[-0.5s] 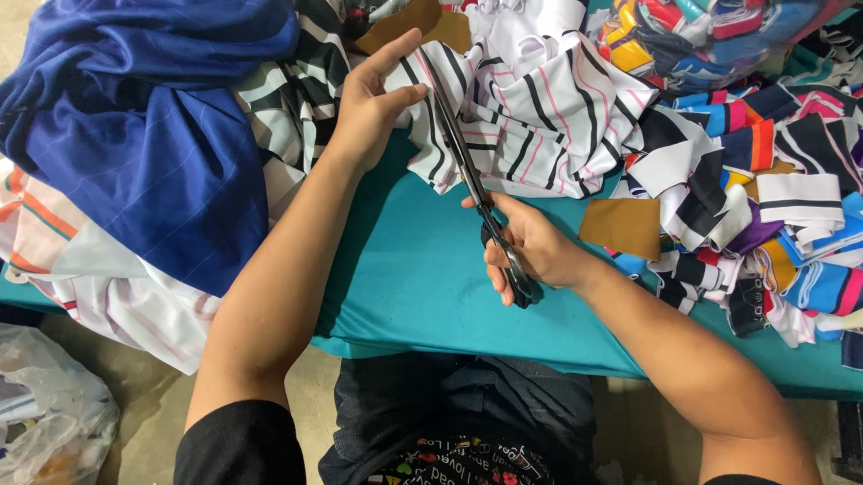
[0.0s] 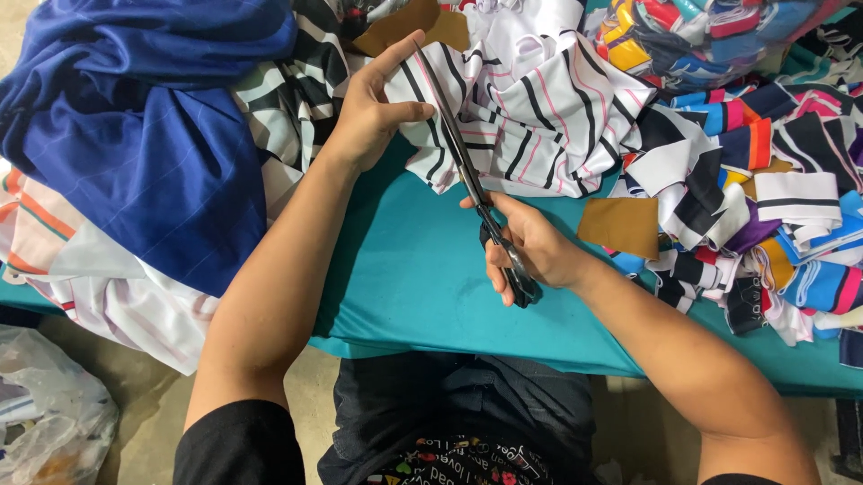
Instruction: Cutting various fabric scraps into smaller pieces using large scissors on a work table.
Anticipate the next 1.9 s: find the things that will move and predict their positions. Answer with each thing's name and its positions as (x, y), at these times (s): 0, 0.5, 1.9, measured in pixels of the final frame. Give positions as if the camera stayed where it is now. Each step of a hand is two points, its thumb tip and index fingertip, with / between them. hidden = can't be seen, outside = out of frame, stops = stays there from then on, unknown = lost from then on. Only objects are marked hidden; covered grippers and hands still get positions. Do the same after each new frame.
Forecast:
large black scissors: (481, 202) (480, 202) (533, 178)
left hand: (430, 112)/(424, 35) (424, 94)/(420, 38) (404, 85)/(426, 55)
right hand: (487, 253)/(460, 209) (498, 254)/(462, 209) (552, 237)/(553, 195)

